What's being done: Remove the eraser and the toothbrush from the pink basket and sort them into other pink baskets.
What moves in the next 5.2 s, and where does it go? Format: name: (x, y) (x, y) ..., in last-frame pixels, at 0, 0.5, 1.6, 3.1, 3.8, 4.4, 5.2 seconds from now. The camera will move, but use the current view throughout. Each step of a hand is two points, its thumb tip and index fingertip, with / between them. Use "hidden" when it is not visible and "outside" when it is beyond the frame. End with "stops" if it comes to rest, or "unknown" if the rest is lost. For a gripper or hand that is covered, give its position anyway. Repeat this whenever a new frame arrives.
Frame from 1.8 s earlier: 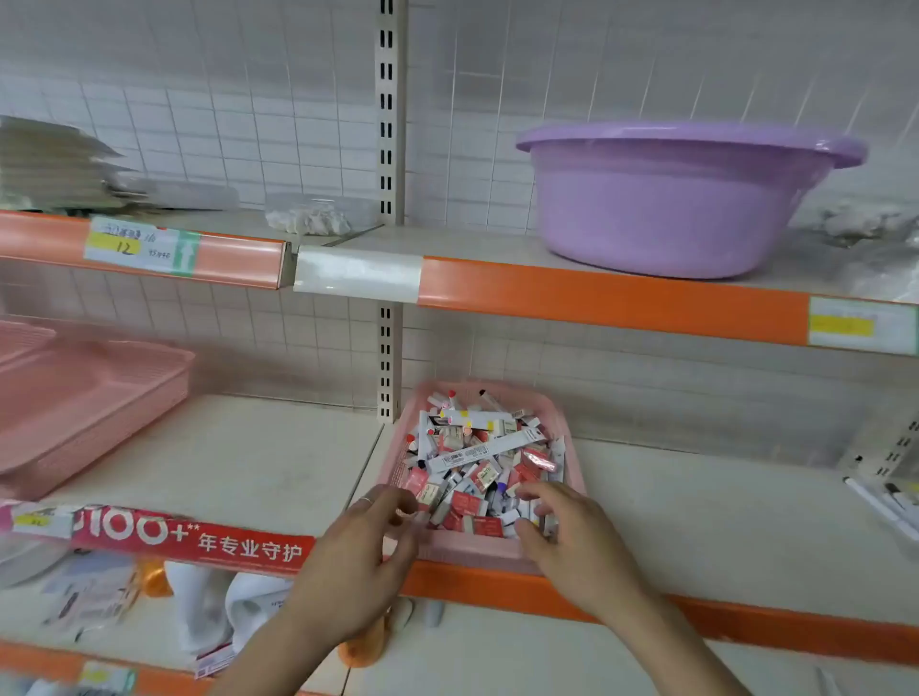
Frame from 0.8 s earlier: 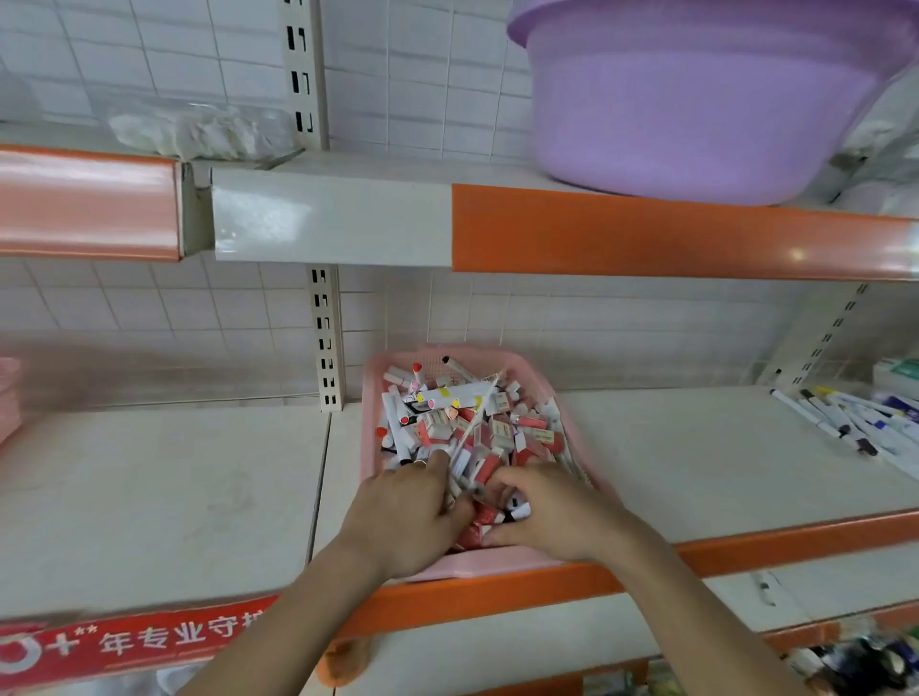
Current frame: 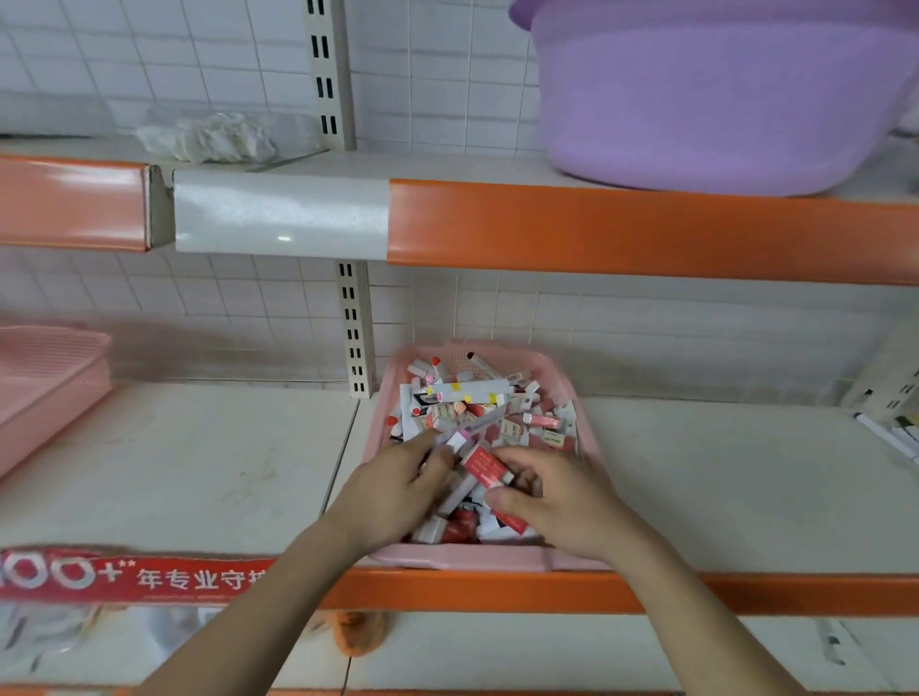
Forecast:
long white toothbrush-style packet: (478, 425) (472, 369) outside outside outside outside outside
white marker with pink tip: hidden (442, 423) outside outside outside outside outside
red and white eraser: (485, 465) (504, 418) outside outside outside stops
red and white eraser: (510, 515) (516, 470) outside outside outside outside hidden
left hand: (448, 443)/(441, 476) (425, 413)/(434, 451) outside outside outside outside outside
right hand: (483, 490)/(473, 461) (495, 442)/(490, 416) outside outside outside/(0, 373) (2, 388)/(4, 388) outside

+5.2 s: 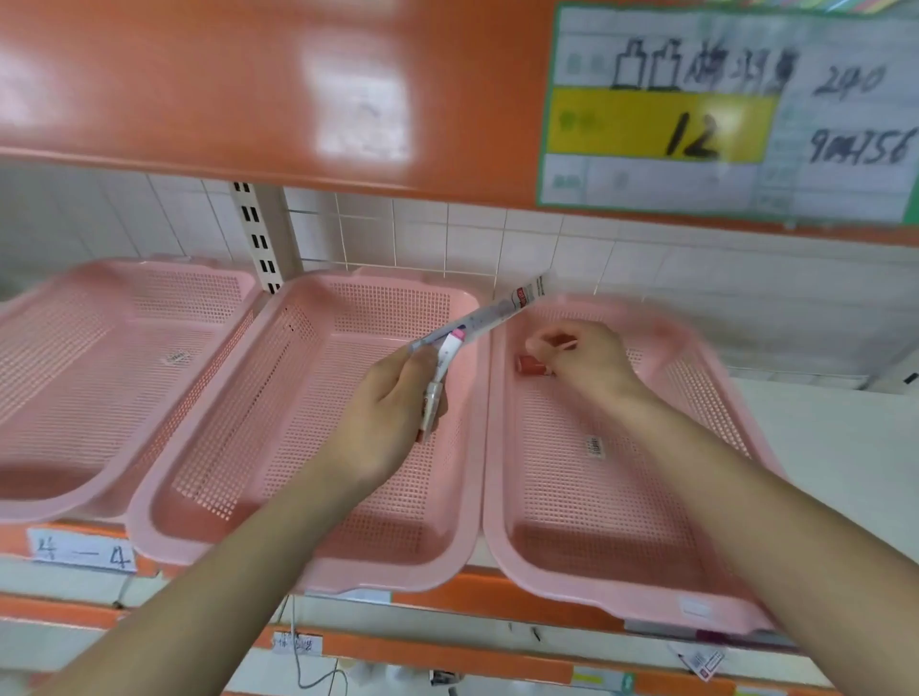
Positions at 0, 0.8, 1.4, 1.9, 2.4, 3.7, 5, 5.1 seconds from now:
long white toothbrush-style packet: (478, 319) (462, 358) (269, 365) (116, 317) (122, 340) (103, 361) stops
white marker with pink tip: (439, 373) (338, 438) (147, 378) (21, 316) (22, 329) (352, 357) (384, 379) (385, 365)
red and white eraser: (428, 412) hidden hidden (10, 354) (18, 350) (421, 362) (592, 368) (591, 369)
left hand: (429, 346)/(441, 394) (316, 401)/(315, 473) (119, 376)/(124, 425) outside outside (338, 339)/(352, 371) (382, 376)/(387, 378) (381, 359)/(387, 361)
right hand: (529, 342)/(527, 346) (448, 387)/(435, 398) (254, 392)/(247, 410) (103, 334)/(86, 352) (110, 343)/(99, 348) (415, 382)/(415, 365) (599, 373)/(597, 366) (582, 370)/(585, 361)

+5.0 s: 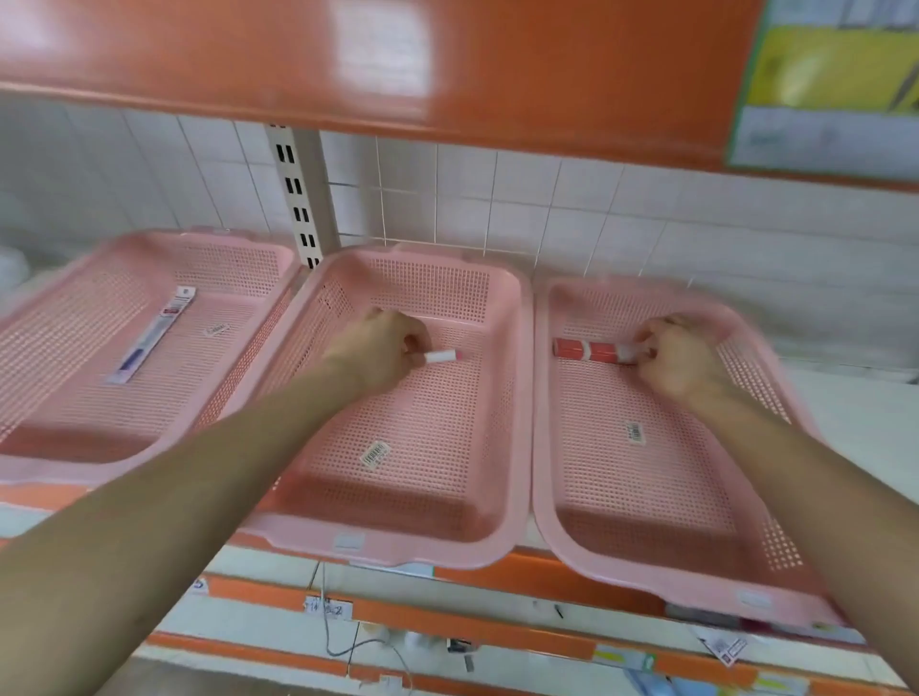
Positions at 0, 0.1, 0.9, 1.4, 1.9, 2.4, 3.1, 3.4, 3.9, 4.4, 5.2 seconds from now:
white marker with pink tip: (421, 357) (421, 343) (422, 319) (401, 315) stops
left hand: (422, 355)/(428, 356) (421, 337)/(426, 339) (411, 315)/(414, 316) (505, 301)/(504, 277) outside/(890, 425) outside outside outside outside outside outside
right hand: (642, 357)/(639, 350) (624, 354)/(627, 345) (571, 351)/(589, 365) (621, 347)/(636, 327) outside outside outside outside outside outside outside

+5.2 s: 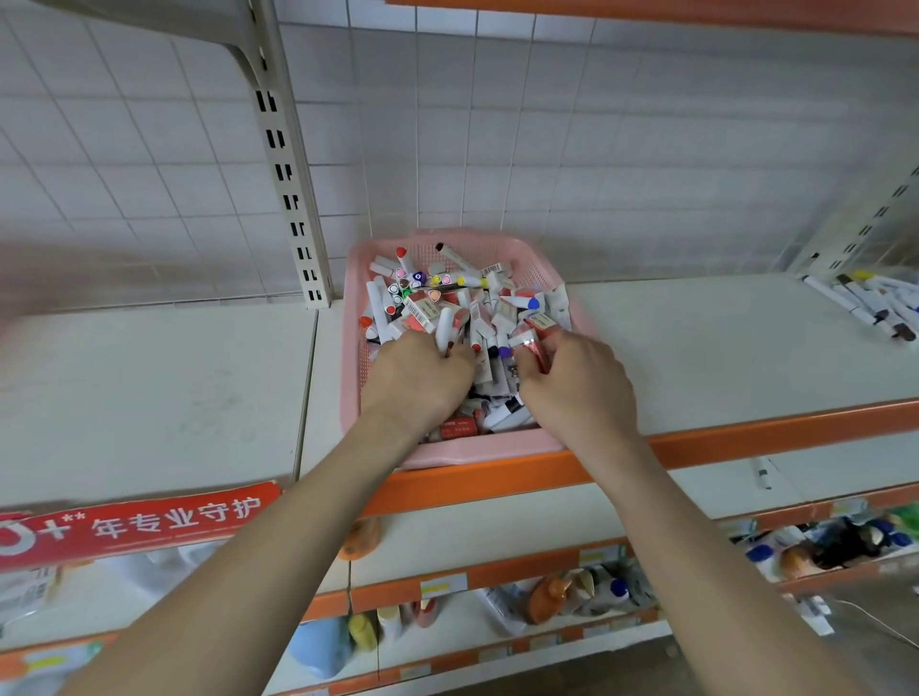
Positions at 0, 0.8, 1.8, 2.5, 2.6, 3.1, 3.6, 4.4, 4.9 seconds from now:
long bluish toothbrush-style packet: hidden hidden (254, 280) outside outside outside outside outside outside
white marker with gray end: (444, 333) (438, 323) (247, 356) outside outside outside outside outside outside
red and white eraser: (528, 347) (541, 330) (356, 340) outside outside outside outside outside outside
red and white eraser: hidden hidden (314, 314) outside outside outside outside outside outside
left hand: (456, 342)/(448, 377) (449, 347)/(443, 367) (299, 300)/(308, 312) outside outside outside outside outside outside
right hand: (528, 345)/(538, 370) (539, 333)/(558, 370) (348, 325)/(334, 359) outside outside outside outside outside outside

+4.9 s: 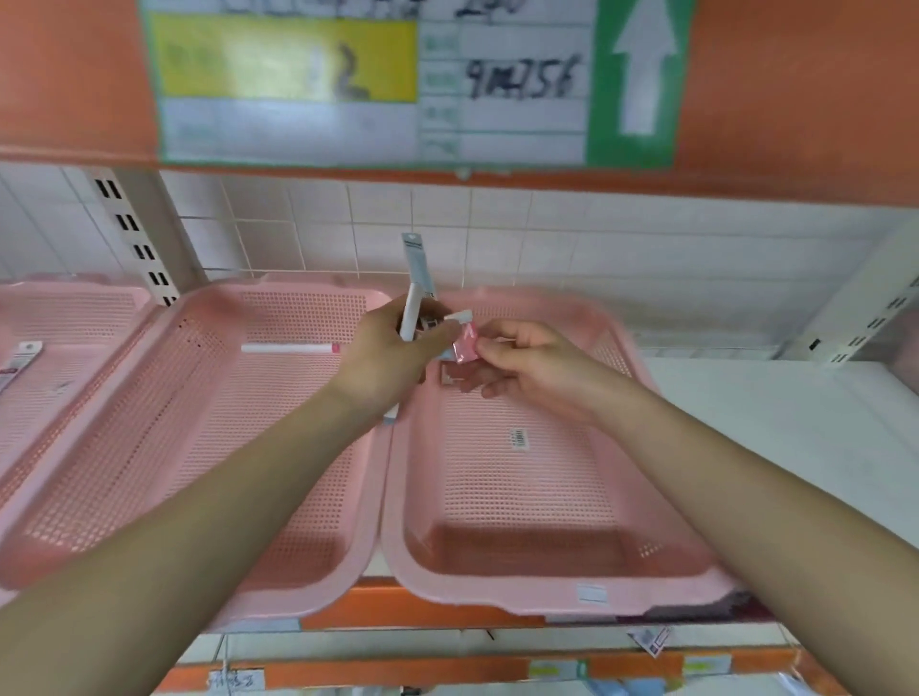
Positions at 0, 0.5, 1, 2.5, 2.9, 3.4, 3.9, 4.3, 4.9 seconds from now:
long bluish toothbrush-style packet: (425, 288) (426, 319) (431, 319) (186, 343) (98, 371) outside outside (2, 399) outside
white marker with gray end: (406, 333) (399, 338) (388, 351) (40, 419) outside outside outside outside outside
red and white eraser: (462, 339) (524, 367) (492, 375) stops
red and white eraser: hidden hidden hidden (34, 423) outside hidden hidden hidden hidden
left hand: (456, 322)/(451, 321) (423, 322)/(445, 321) (420, 341)/(427, 355) (15, 335)/(18, 412) outside outside outside outside outside
right hand: (471, 344)/(455, 345) (523, 375)/(525, 365) (516, 377)/(509, 387) (154, 345)/(132, 350) (59, 387)/(37, 386) outside outside outside outside

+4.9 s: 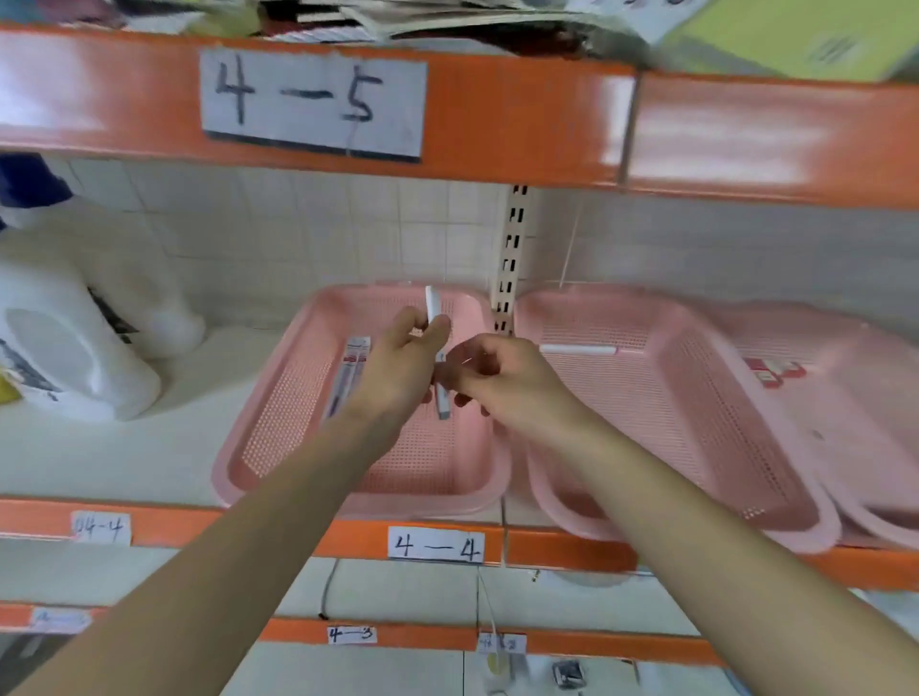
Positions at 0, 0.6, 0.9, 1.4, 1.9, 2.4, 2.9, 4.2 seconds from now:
white marker with gray end: (438, 353) (677, 380) (650, 357) (566, 358) (590, 352) stops
red and white eraser: hidden (654, 422) (607, 376) (561, 358) (599, 354) (852, 374) outside (824, 380)
left hand: (442, 319)/(437, 342) (645, 397)/(673, 399) (607, 388)/(626, 371) (575, 377)/(586, 344) (608, 368)/(607, 346) (861, 379)/(872, 342) outside (806, 394)/(780, 372)
right hand: (434, 367)/(441, 370) (699, 408)/(705, 407) (684, 379)/(672, 367) (604, 360)/(583, 358) (618, 345)/(608, 346) (849, 389)/(870, 375) outside (850, 383)/(813, 372)

